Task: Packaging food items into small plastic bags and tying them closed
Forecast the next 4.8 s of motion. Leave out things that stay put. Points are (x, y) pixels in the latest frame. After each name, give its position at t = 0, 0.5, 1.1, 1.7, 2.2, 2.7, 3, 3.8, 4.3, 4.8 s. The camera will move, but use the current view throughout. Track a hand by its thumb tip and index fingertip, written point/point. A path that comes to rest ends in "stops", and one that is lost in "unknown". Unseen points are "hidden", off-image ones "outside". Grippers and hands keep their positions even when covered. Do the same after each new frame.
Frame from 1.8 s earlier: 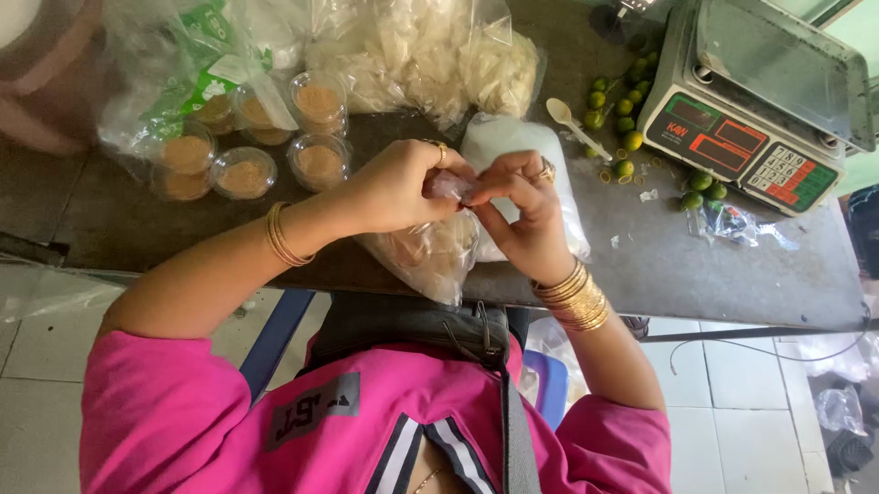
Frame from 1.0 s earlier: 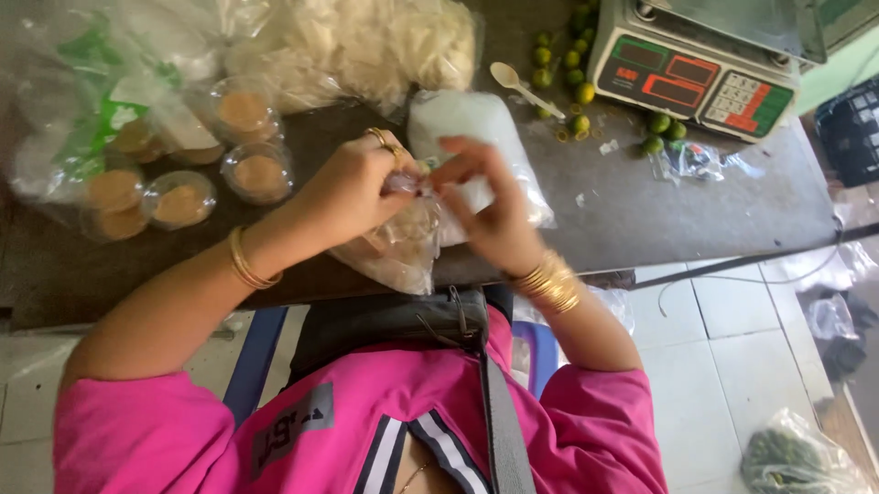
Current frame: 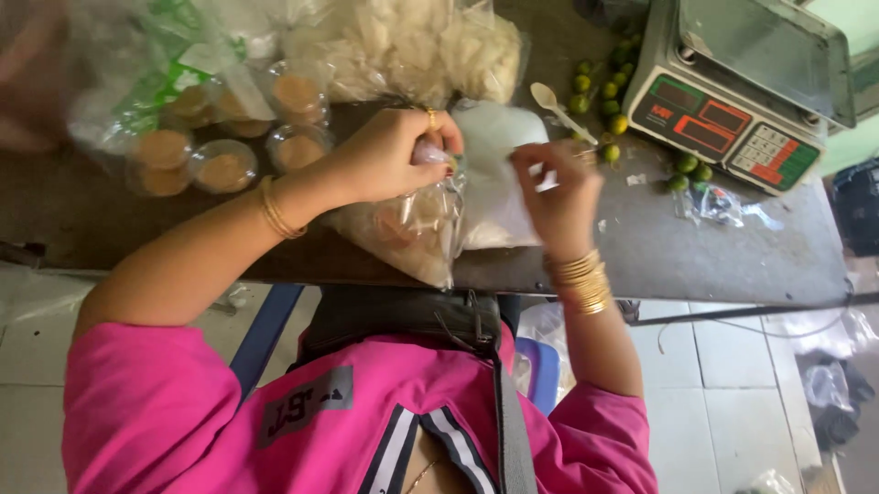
clear bag of rice paper with seasoning cup: (409, 231) (411, 219) (394, 288) (413, 263) (405, 261) (402, 244) (405, 250) (410, 269) (401, 258) (402, 269)
thin rubber band: (512, 158) hidden hidden (444, 202) (440, 195) (499, 217) (445, 181) (426, 207) (453, 208) hidden
left hand: (443, 172)/(453, 152) (454, 149)/(455, 144) (466, 193)/(466, 195) (442, 175)/(431, 182) (452, 184)/(433, 186) (406, 196)/(406, 183) (409, 208)/(416, 192) (439, 229)/(427, 206) (435, 192)/(436, 191) (441, 202)/(441, 201)
right hand: (523, 157)/(514, 153) (448, 237)/(430, 239) (536, 159)/(520, 181) (445, 213)/(432, 198) (432, 206)/(425, 190) (501, 234)/(513, 244) (501, 206)/(497, 176) (428, 200)/(413, 194) (471, 234)/(468, 232) (439, 203)/(439, 206)

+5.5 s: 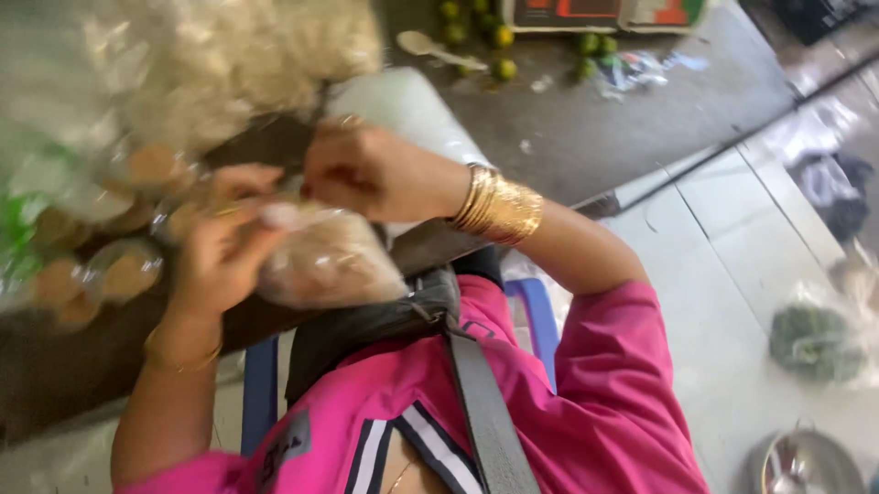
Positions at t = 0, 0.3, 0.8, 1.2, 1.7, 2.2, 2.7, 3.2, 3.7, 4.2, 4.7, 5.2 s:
clear bag of rice paper with seasoning cup: (327, 258) (336, 267) (286, 237) (455, 168) (792, 67) (770, 53) (747, 74) stops
left hand: (288, 227)/(286, 218) (309, 231)/(325, 208) (179, 212)/(189, 198) (458, 99)/outside (344, 174)/(357, 168) (311, 186)/(324, 192) (310, 196)/(325, 198) (309, 197)/(322, 205) stops
right hand: (307, 190)/(308, 196) (335, 209)/(308, 206) (360, 305)/(354, 165) (484, 217)/(507, 145) (766, 77)/(848, 75) (772, 57)/(844, 48) outside outside outside outside outside outside

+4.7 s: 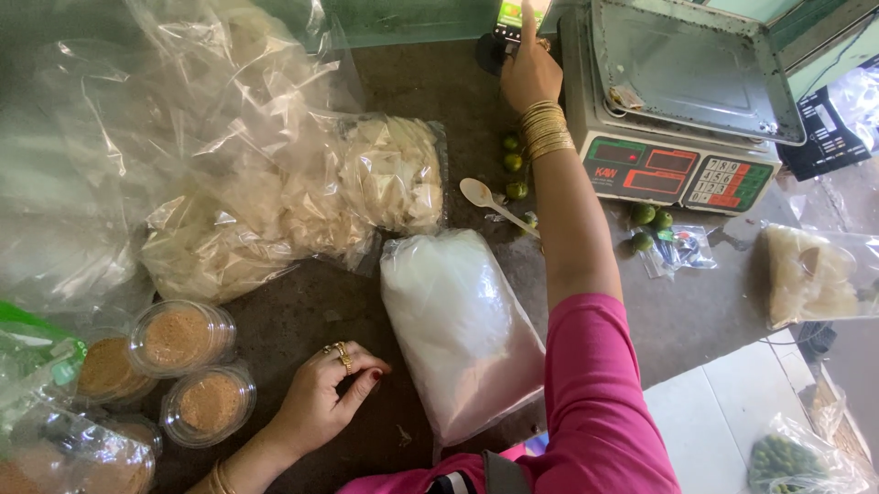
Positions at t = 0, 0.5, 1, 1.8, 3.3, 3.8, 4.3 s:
small lidded cup of brown seasoning: (209, 402) (209, 402) (209, 402) (209, 402) (209, 402) (204, 401) (217, 365)
right hand: (515, 59)/(529, 2) (525, 56)/(519, 11) (518, 53)/outside (479, 149)/(485, 117) (509, 260)/(500, 254) (213, 419)/(219, 369) (231, 377)/(232, 341)

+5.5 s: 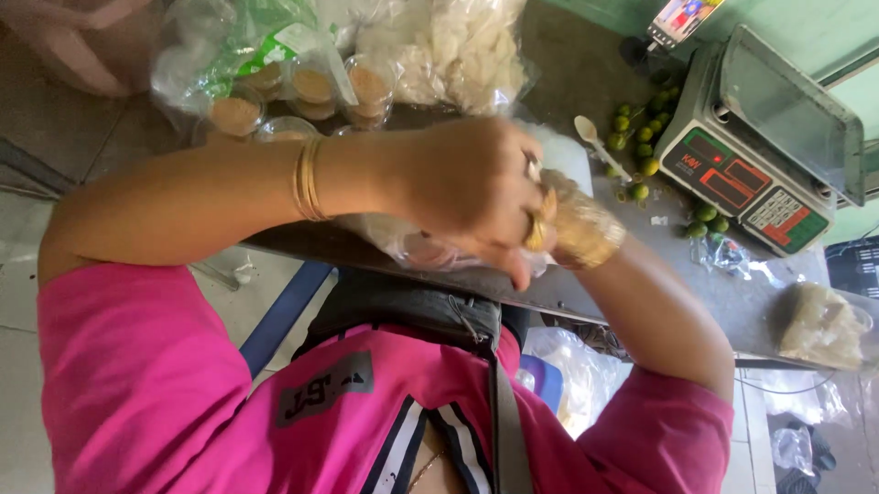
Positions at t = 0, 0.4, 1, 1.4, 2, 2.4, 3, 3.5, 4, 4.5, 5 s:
clear bag of rice paper pieces: (419, 244) (414, 231) (445, 209) (451, 206) (450, 210) (448, 219) (447, 231) (448, 224) (467, 215) stops
small lidded cup of brown seasoning: (429, 250) (412, 240) (439, 208) (439, 208) (438, 212) (439, 219) (434, 233) (438, 222) (450, 201) (453, 204) (447, 200)
left hand: (527, 284)/(513, 224) (455, 259)/(448, 189) (435, 115)/(400, 90) (420, 107)/(412, 67) (414, 146)/(442, 127) (422, 153)/(425, 159) (479, 182)/(473, 204) (475, 178)/(501, 158) (493, 186)/(513, 161) (515, 190)/(520, 157) (511, 181)/(516, 168)
right hand: (467, 231)/(453, 224) (467, 209)/(463, 210) (563, 180)/(586, 176) (584, 179)/(615, 163) (567, 200)/(566, 156) (566, 212)/(562, 207) (537, 201)/(522, 225) (522, 209)/(534, 200) (508, 186)/(520, 169) (514, 174)/(520, 164) (523, 171)/(516, 156)

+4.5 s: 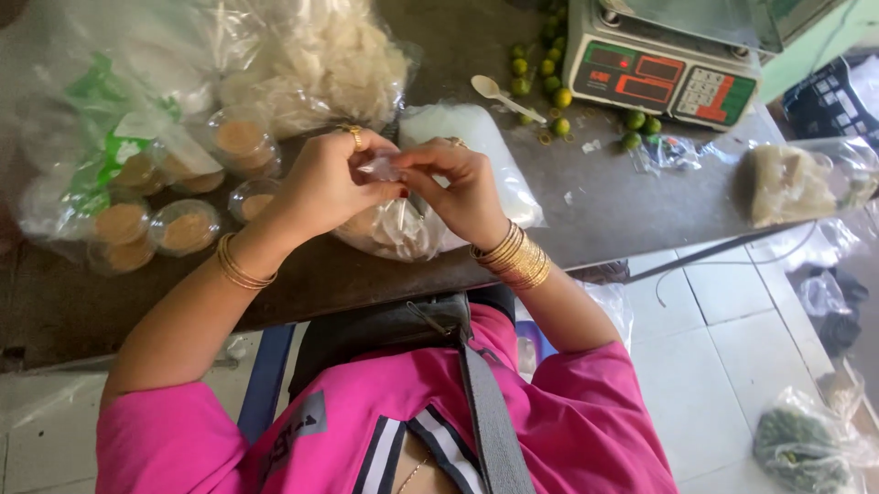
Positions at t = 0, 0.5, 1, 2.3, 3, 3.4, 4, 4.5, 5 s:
clear bag of rice paper pieces: (393, 222) (384, 223) (375, 225) (358, 229) (370, 223) stops
small lidded cup of brown seasoning: (360, 222) (349, 222) hidden hidden (337, 237) stops
white pack of small plastic bags: (474, 162) (474, 162) (474, 162) (438, 54) (448, 116) stops
left hand: (407, 187)/(399, 152) (402, 179)/(402, 164) (368, 200)/(376, 202) (375, 214)/(369, 205) (379, 206)/(379, 198) (377, 205)/(379, 196) (383, 203)/(384, 192) stops
right hand: (396, 173)/(397, 161) (399, 169)/(384, 158) (610, 100)/(601, 92) (454, 66)/(471, 64) (469, 180)/(468, 178) (459, 179)/(458, 176) (450, 182)/(451, 185) stops

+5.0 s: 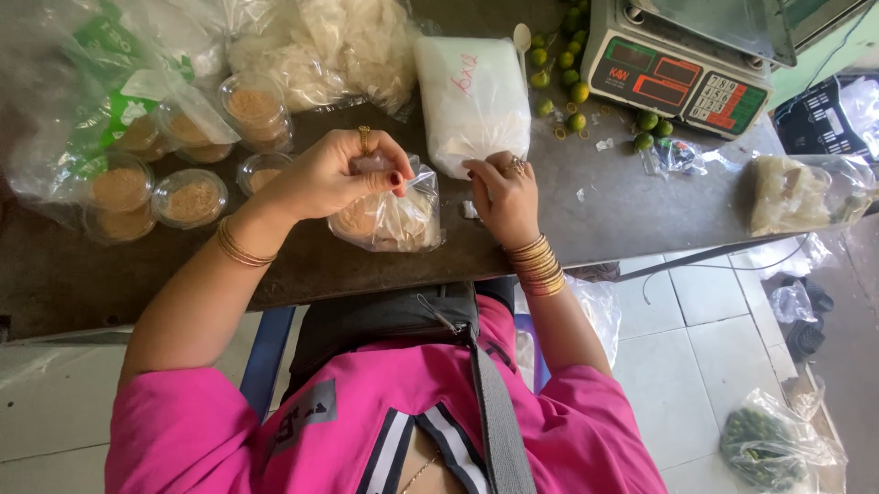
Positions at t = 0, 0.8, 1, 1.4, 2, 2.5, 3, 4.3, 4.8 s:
small clear plastic bag: hidden hidden hidden (476, 177) (502, 186) (414, 157) (424, 178) (415, 183) (416, 178)
small green lime: (545, 107) (545, 107) (545, 107) (545, 107) (545, 107) (545, 107) hidden (446, 129) (450, 146)
left hand: (407, 182)/(412, 179) (409, 187)/(413, 186) (411, 189)/(414, 186) (411, 188)/(415, 187) (413, 189)/(415, 187) (410, 189)/(416, 184) (413, 205)/(415, 193) (416, 199)/(419, 190) (414, 196)/(413, 192)
right hand: (472, 172)/(469, 167) (478, 180)/(471, 172) (471, 181)/(466, 169) (468, 179)/(474, 179) (524, 189)/(528, 194) (417, 249)/(432, 232) (507, 133)/(497, 118) (453, 153)/(442, 109) (462, 168)/(451, 123)

